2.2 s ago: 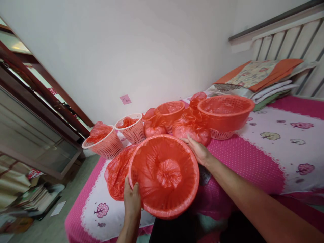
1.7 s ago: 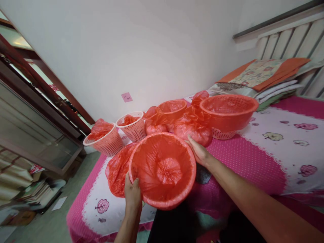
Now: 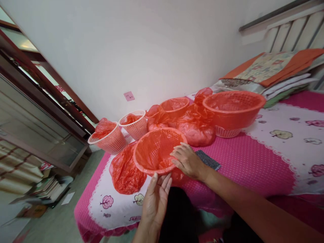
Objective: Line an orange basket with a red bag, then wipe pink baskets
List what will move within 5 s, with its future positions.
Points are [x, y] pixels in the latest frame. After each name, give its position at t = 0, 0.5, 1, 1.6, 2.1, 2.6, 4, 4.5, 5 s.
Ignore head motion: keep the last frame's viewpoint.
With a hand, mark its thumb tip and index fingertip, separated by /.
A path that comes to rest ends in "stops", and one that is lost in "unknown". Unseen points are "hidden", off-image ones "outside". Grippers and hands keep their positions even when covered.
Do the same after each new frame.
left hand: [157, 174]/[159, 173] [159, 171]/[160, 172] [159, 172]/[160, 171] [157, 178]/[158, 180] [144, 175]/[142, 173] [148, 172]/[147, 174] [150, 172]/[148, 171] [151, 172]/[148, 175] [150, 172]/[147, 176]
right hand: [172, 160]/[170, 158] [176, 158]/[175, 160] [181, 173]/[172, 172] [181, 158]/[176, 162] [181, 159]/[177, 162] [180, 159]/[176, 164] [182, 161]/[185, 160] [182, 156]/[185, 157] [180, 163]/[182, 162]

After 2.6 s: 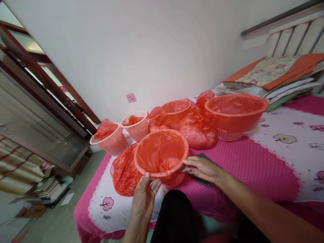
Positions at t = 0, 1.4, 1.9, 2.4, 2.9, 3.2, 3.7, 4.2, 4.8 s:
right hand: [182, 162]/[178, 166] [184, 164]/[187, 163] [184, 159]/[187, 159] [182, 166]/[183, 165] [181, 169]/[182, 168] [183, 162]/[186, 162] [185, 166]/[185, 165] [184, 166]/[182, 165] [179, 169]/[181, 164]

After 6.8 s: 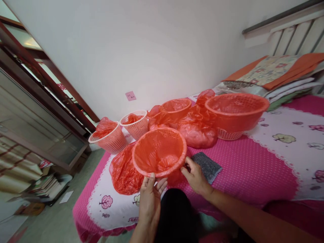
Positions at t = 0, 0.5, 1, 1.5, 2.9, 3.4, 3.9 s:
left hand: [157, 172]/[153, 174] [157, 171]/[153, 173] [157, 172]/[154, 173] [158, 172]/[154, 176] [156, 174]/[153, 178] [150, 173]/[147, 175] [151, 175]/[149, 177]
right hand: [182, 166]/[181, 167] [181, 166]/[184, 166] [180, 163]/[183, 165] [181, 160]/[185, 161] [184, 156]/[185, 157] [182, 160]/[180, 160] [189, 146]/[190, 155]

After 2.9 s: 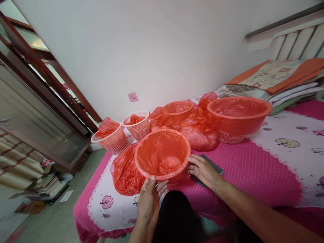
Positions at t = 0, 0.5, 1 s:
right hand: [186, 158]/[187, 159] [184, 161]/[182, 162] [191, 148]/[192, 156]

